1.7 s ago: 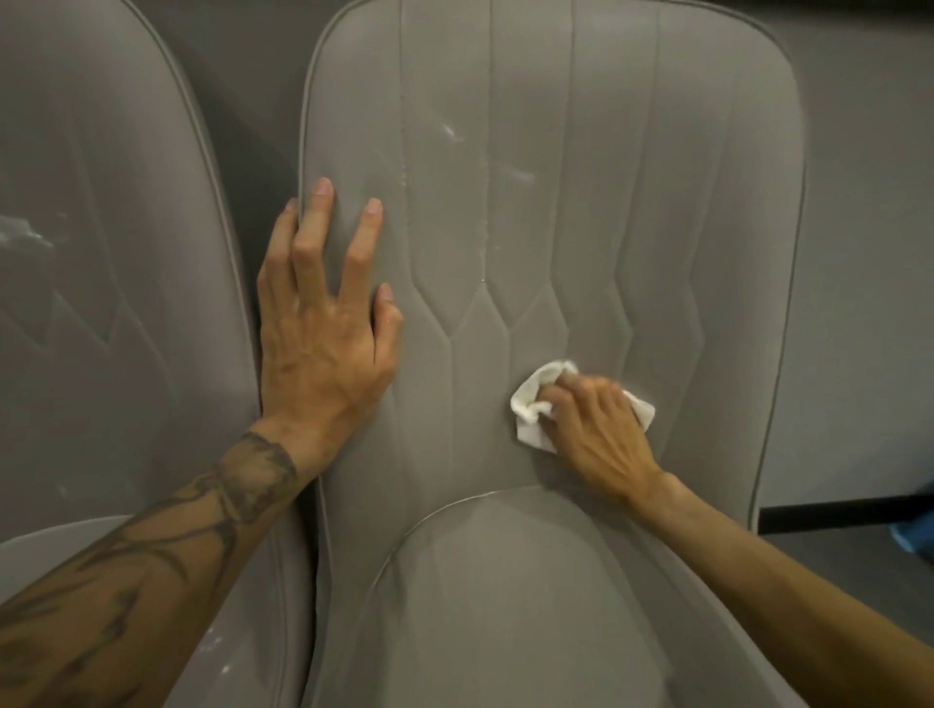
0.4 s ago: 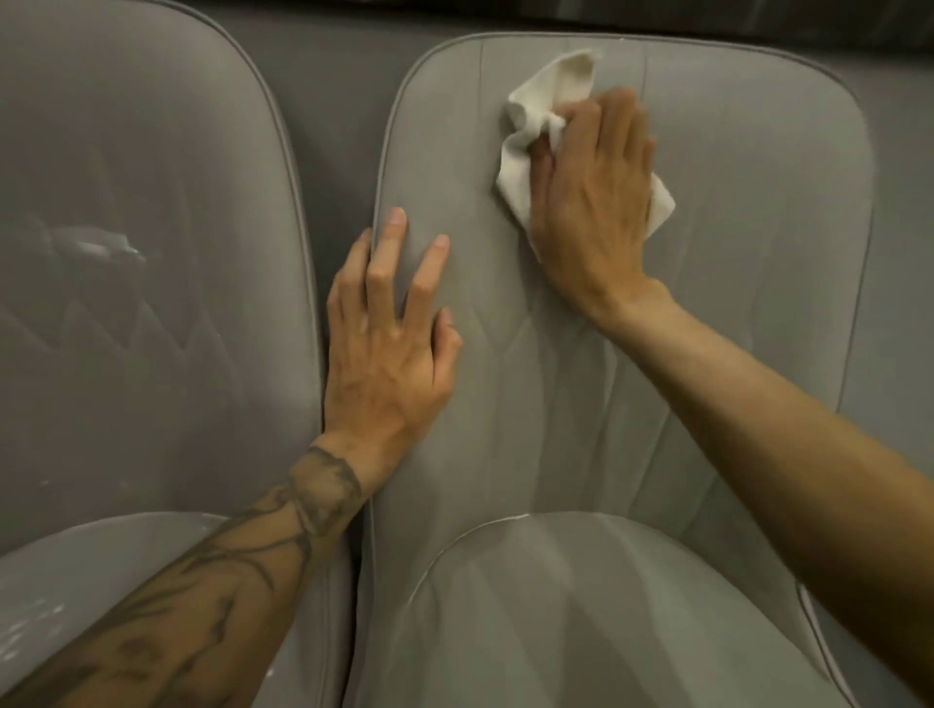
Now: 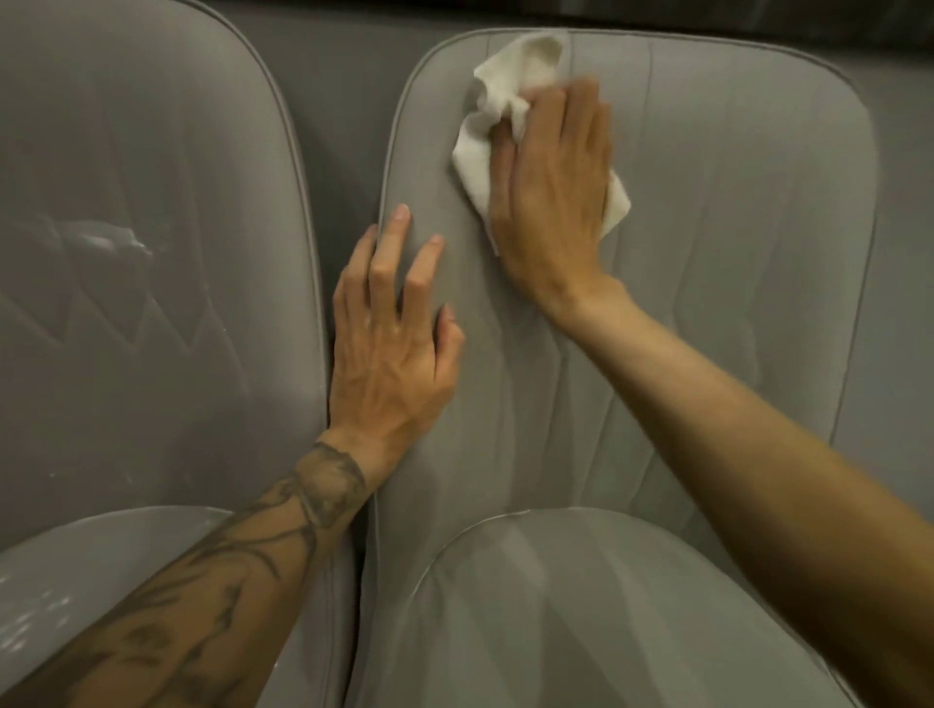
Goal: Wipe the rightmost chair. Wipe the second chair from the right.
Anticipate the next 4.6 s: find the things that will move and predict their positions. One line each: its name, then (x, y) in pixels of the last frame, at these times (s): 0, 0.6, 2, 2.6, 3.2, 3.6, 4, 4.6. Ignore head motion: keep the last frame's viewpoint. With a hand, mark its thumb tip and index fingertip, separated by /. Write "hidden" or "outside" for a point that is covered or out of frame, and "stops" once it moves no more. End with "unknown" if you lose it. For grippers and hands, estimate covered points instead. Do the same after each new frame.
white cleaning cloth: (528, 146) (497, 256) (463, 327) (437, 213) (389, 613) (417, 682) outside outside
left hand: (438, 313)/(427, 242) (420, 314)/(408, 239) (346, 301)/(349, 224) (345, 304)/(352, 234) (365, 392)/(354, 318) (302, 641)/(317, 579) outside/(241, 687) outside
right hand: (508, 123)/(524, 128) (471, 243)/(484, 232) (442, 310)/(454, 304) (403, 205)/(422, 195) (362, 592)/(373, 589) (387, 658)/(396, 647) (381, 695)/(394, 671) outside/(212, 707)

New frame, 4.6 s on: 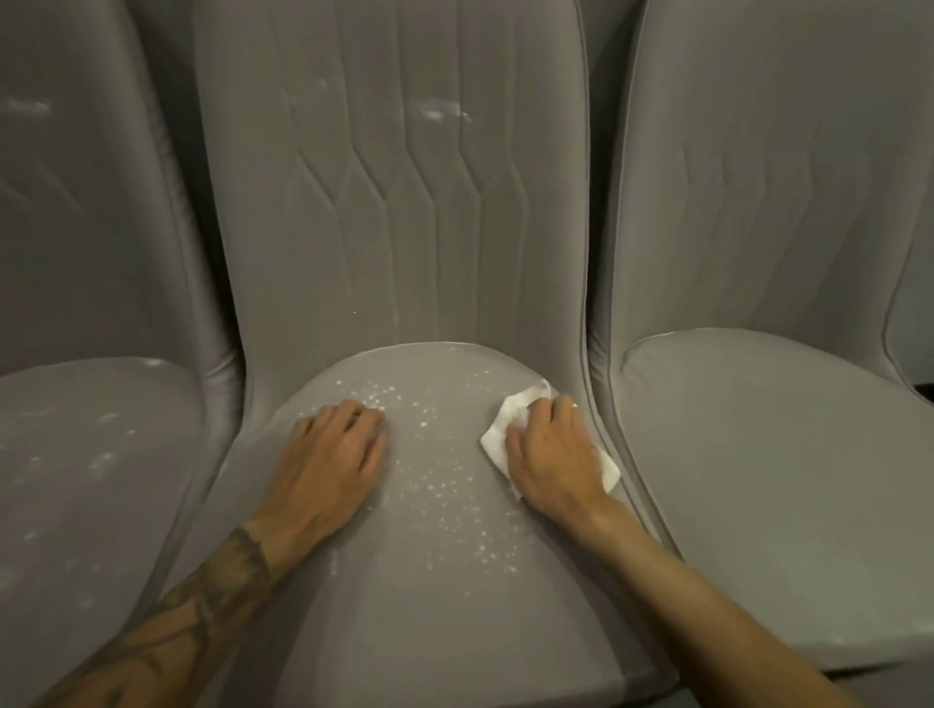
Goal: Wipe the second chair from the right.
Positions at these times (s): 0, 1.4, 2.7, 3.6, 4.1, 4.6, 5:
white cleaning cloth: (537, 445) (502, 386) (396, 397) (344, 429) (351, 415) (343, 400) (328, 411)
left hand: (374, 437)/(376, 431) (276, 444)/(289, 426) (279, 444)/(288, 433) (242, 460)/(250, 441) (241, 461)/(251, 441) (238, 463)/(248, 442) (232, 470)/(251, 442)
right hand: (521, 421)/(537, 416) (486, 369)/(504, 370) (375, 383)/(395, 380) (316, 420)/(341, 422) (325, 403)/(347, 405) (322, 388)/(340, 384) (304, 396)/(324, 392)

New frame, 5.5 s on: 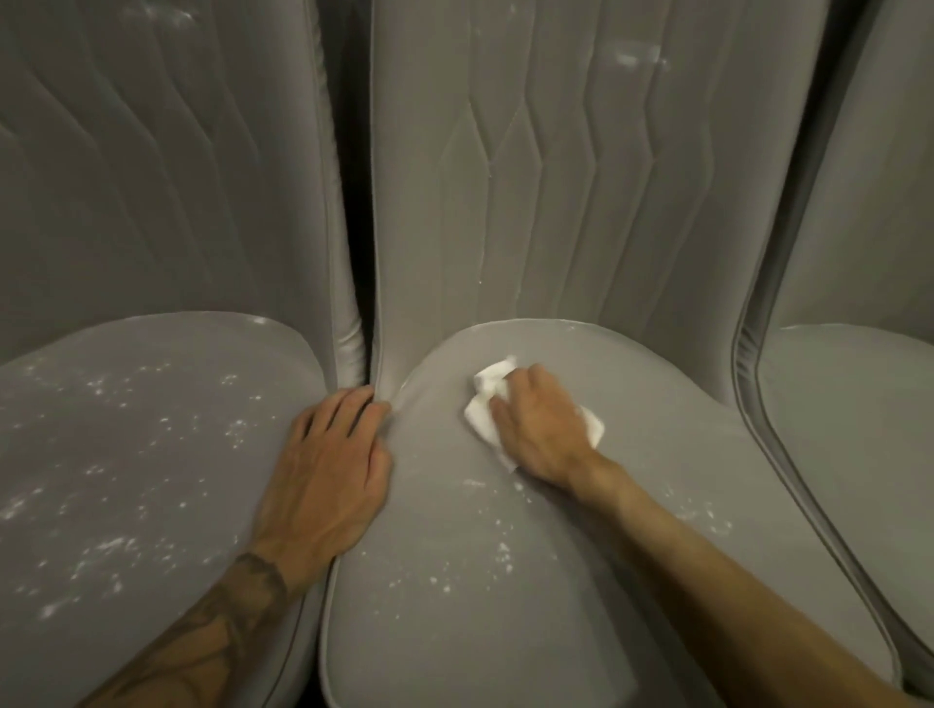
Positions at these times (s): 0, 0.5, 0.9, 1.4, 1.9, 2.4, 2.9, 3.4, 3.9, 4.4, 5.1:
white cleaning cloth: (521, 416) (542, 475) (605, 477) (657, 491) (723, 501) (729, 587) (574, 635) (528, 568) (517, 455) (439, 431) (406, 490)
left hand: (374, 442)/(379, 416) (375, 440)/(379, 413) (376, 441)/(377, 414) (375, 439)/(379, 412) (373, 442)/(376, 413) (372, 440)/(375, 415) (373, 442)/(372, 420) (340, 497)/(341, 470) (333, 495)/(336, 464) (328, 496)/(336, 463) (321, 513)/(336, 472)
right hand: (498, 393)/(516, 392) (516, 453)/(531, 452) (578, 452)/(593, 456) (631, 465)/(645, 470) (702, 469)/(715, 476) (720, 540)/(721, 549) (553, 597)/(566, 608) (499, 543)/(517, 537) (498, 431)/(516, 425) (411, 418)/(431, 410) (369, 470)/(388, 461)

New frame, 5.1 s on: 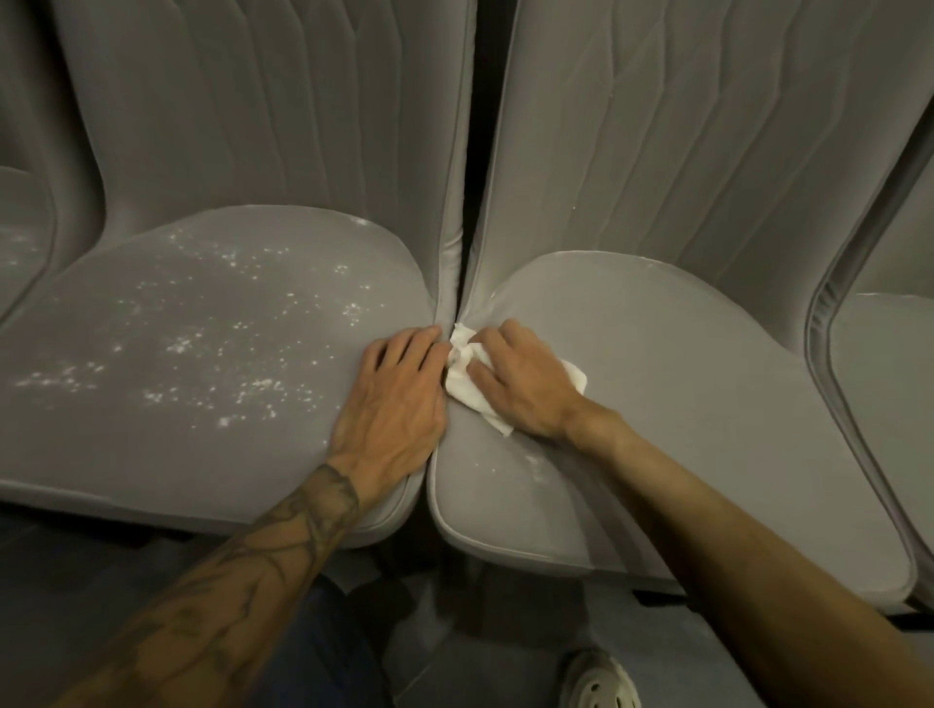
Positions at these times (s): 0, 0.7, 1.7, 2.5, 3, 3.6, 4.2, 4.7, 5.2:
white cleaning cloth: (501, 381) (527, 471) (571, 523) (587, 522) (474, 498) (575, 390) (662, 285) (638, 277) (628, 275)
left hand: (432, 387)/(439, 359) (456, 377)/(443, 358) (459, 382)/(446, 358) (451, 379)/(438, 360) (445, 372)/(441, 361) (455, 375)/(446, 361) (483, 339)/(478, 319) stops
right hand: (473, 359)/(485, 356) (498, 446)/(506, 434) (542, 495)/(555, 493) (569, 490)/(582, 497) (457, 478)/(472, 475) (557, 369)/(570, 359) (659, 264)/(666, 269) (616, 258)/(631, 257) (621, 259)/(626, 258)

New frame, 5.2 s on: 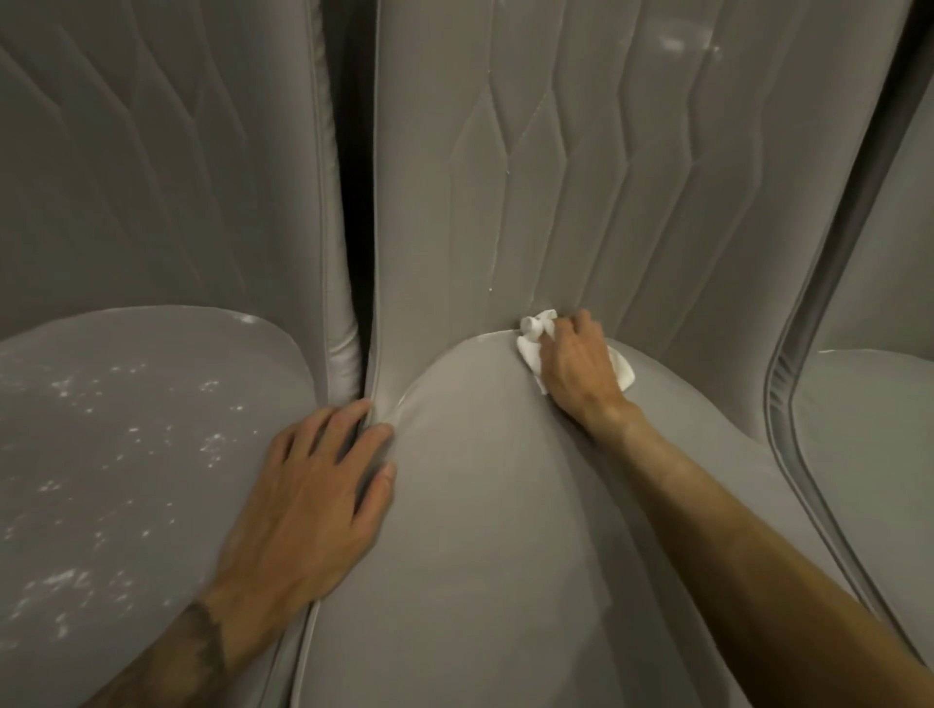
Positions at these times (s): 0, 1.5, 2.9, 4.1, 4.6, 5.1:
white cleaning cloth: (565, 356) (448, 398) (570, 259) outside outside (676, 9)
left hand: (381, 470)/(381, 437) (376, 468)/(379, 434) (436, 305)/(430, 240) (450, 82)/outside stops
right hand: (553, 341)/(561, 336) (424, 385)/(431, 372) (552, 252)/(563, 244) outside outside outside

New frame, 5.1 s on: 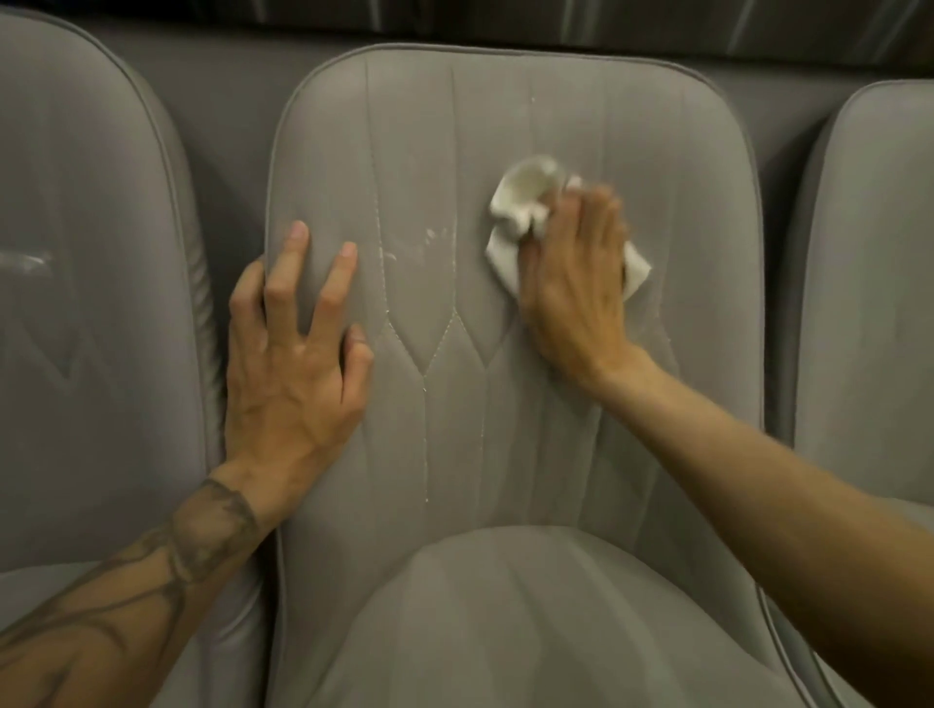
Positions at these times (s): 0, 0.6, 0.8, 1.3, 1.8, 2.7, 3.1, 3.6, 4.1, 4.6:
white cleaning cloth: (555, 241) (562, 313) (545, 396) (521, 483) (542, 347) (479, 175) (427, 222) (429, 185) (421, 244) (403, 299)
left hand: (342, 323)/(330, 243) (342, 326)/(328, 245) (342, 323)/(330, 243) (342, 326)/(330, 246) (341, 327)/(329, 246) (336, 327)/(330, 251) (334, 333)/(325, 260) (335, 331)/(320, 263) (333, 332)/(315, 268) (294, 397)/(285, 318)
right hand: (540, 229)/(556, 209) (533, 311)/(546, 292) (518, 395)/(538, 368) (506, 488)/(500, 464) (511, 345)/(531, 314) (466, 159)/(480, 158) (405, 222)/(420, 210) (391, 180)/(416, 168) (388, 236)/(405, 220) (375, 291)/(389, 276)

